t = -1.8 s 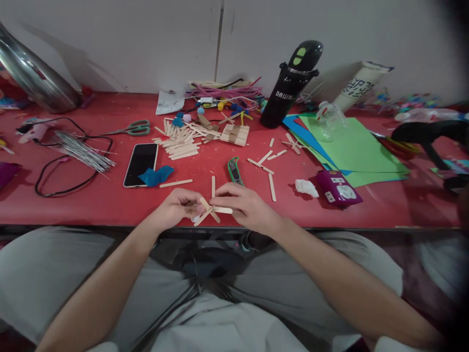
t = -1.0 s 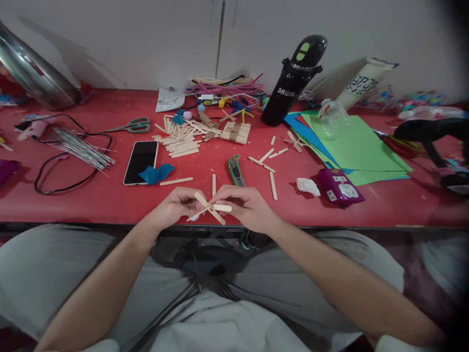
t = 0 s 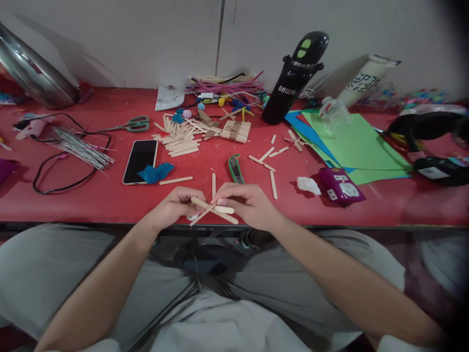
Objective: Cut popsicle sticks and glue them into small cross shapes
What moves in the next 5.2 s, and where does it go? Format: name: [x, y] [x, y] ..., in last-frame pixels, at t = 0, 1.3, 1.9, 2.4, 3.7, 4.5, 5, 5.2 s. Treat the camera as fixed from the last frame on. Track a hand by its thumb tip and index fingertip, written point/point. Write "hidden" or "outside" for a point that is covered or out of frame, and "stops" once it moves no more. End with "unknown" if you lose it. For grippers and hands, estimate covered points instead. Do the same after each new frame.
wooden popsicle stick cross: [211, 207] [214, 212] [217, 191] [214, 186] [214, 187] [216, 189] [217, 190] [226, 177]
crumpled white tissue: hidden [197, 218] [199, 211] hidden [203, 210] [198, 201] [195, 197] [193, 195]
left hand: [204, 212]/[201, 214] [211, 213]/[205, 216] [210, 193]/[204, 207] [207, 195]/[207, 204] [207, 193]/[204, 204] [206, 196]/[206, 203] [209, 197]/[206, 203] [207, 193]/[204, 191]
right hand: [216, 202]/[211, 206] [219, 213]/[216, 218] [218, 199]/[218, 205] [214, 192]/[216, 203] [221, 195]/[216, 201] [215, 196]/[217, 208] [216, 198]/[220, 211] [231, 176]/[233, 190]

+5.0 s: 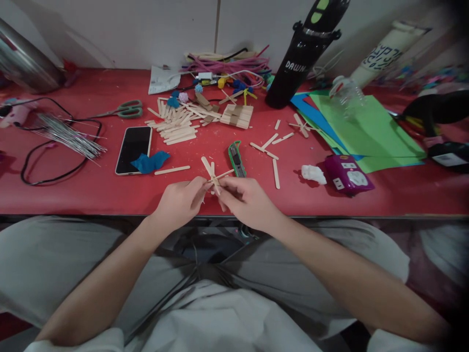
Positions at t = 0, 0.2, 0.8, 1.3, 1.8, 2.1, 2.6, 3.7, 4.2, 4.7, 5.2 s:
wooden popsicle stick cross: [215, 180] [224, 166] [265, 104] stops
wooden popsicle stick cross: [230, 98] [230, 98] [230, 98] [227, 87] [199, 151] [205, 161] [204, 181] [210, 174] stops
crumpled white tissue: [191, 188] [189, 186] [158, 186] [129, 186] [190, 186] [195, 191] [186, 207] [200, 192] [201, 203] [199, 197] [195, 200]
left hand: [207, 188]/[204, 194] [204, 183]/[201, 181] [167, 185]/[162, 199] [148, 179]/[149, 189] [199, 158]/[202, 166] [207, 164]/[204, 183] [203, 186]/[199, 205] [204, 179]/[207, 190] [213, 181]/[208, 200] [207, 175]/[210, 192] [208, 181]/[205, 189]
right hand: [214, 189]/[218, 203] [230, 164]/[232, 179] [279, 89]/[275, 86] [231, 93]/[232, 99] [210, 155]/[217, 166] [216, 165]/[218, 169] [216, 181]/[213, 181] [215, 175]/[216, 186] [217, 180]/[216, 192] [217, 176]/[214, 186] [222, 168]/[212, 162]

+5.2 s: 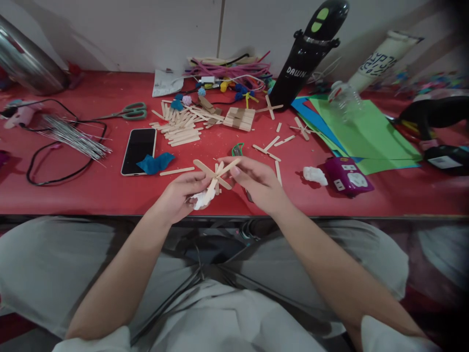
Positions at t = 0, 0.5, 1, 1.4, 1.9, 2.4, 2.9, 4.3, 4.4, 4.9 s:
right hand: [230, 169]/[219, 163] [226, 176]/[223, 172] [220, 180]/[218, 185] [223, 177]/[223, 187] [226, 173]/[229, 187] [226, 174]/[225, 185] [231, 172]/[225, 175] [227, 178]/[222, 183] stops

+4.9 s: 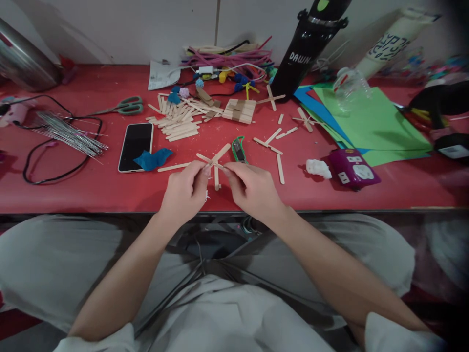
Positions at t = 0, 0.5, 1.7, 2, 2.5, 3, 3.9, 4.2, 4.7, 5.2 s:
left hand: [209, 170]/[207, 182] [212, 165]/[208, 178] [215, 164]/[212, 179] [217, 169]/[212, 183] [216, 167]/[216, 175] [216, 173]/[214, 177] [215, 173]/[217, 186] [215, 168]/[214, 184] [218, 169]/[217, 184] [220, 168]/[216, 183]
right hand: [227, 172]/[221, 174] [226, 168]/[226, 182] [225, 176]/[219, 176] [227, 173]/[219, 174] [232, 175]/[217, 172] [223, 172]/[222, 179] [224, 179]/[221, 187] [220, 173]/[220, 186] [225, 174]/[219, 187] [226, 170]/[227, 191]

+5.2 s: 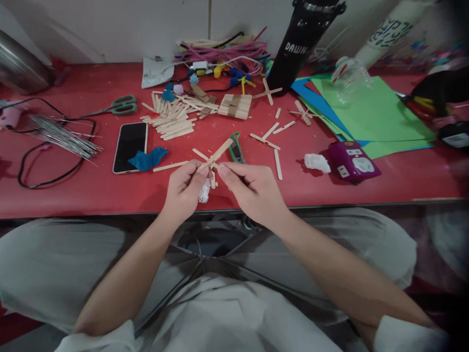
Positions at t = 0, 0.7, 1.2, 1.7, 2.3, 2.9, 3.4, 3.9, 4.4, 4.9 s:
right hand: [219, 168]/[221, 190] [220, 167]/[227, 186] [220, 170]/[213, 176] [215, 165]/[217, 180] [214, 165]/[219, 182] [215, 165]/[219, 183] [211, 164]/[219, 185] [214, 165]/[214, 181] [213, 166]/[216, 183] [215, 168]/[213, 174]

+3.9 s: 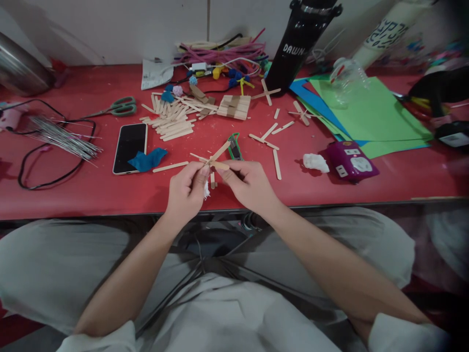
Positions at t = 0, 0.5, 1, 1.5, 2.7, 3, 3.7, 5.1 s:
wooden popsicle stick cross: [210, 161] [211, 162] [208, 161] [206, 160] [208, 165] [208, 164] [203, 157] [198, 156]
crumpled white tissue: [207, 190] [204, 190] [199, 190] [197, 188] [195, 193] [192, 192] [192, 187] [194, 185]
left hand: [211, 168]/[212, 177] [209, 169]/[210, 176] [207, 163]/[206, 176] [206, 161]/[200, 176] [206, 169]/[200, 183] [202, 166]/[196, 182] [200, 159]/[199, 176] [201, 158]/[198, 172]
right hand: [213, 165]/[214, 182] [212, 166]/[215, 183] [215, 169]/[212, 175] [224, 158]/[221, 165] [216, 168]/[213, 178] [218, 167]/[214, 177] [215, 170]/[221, 185] [216, 166]/[216, 185]

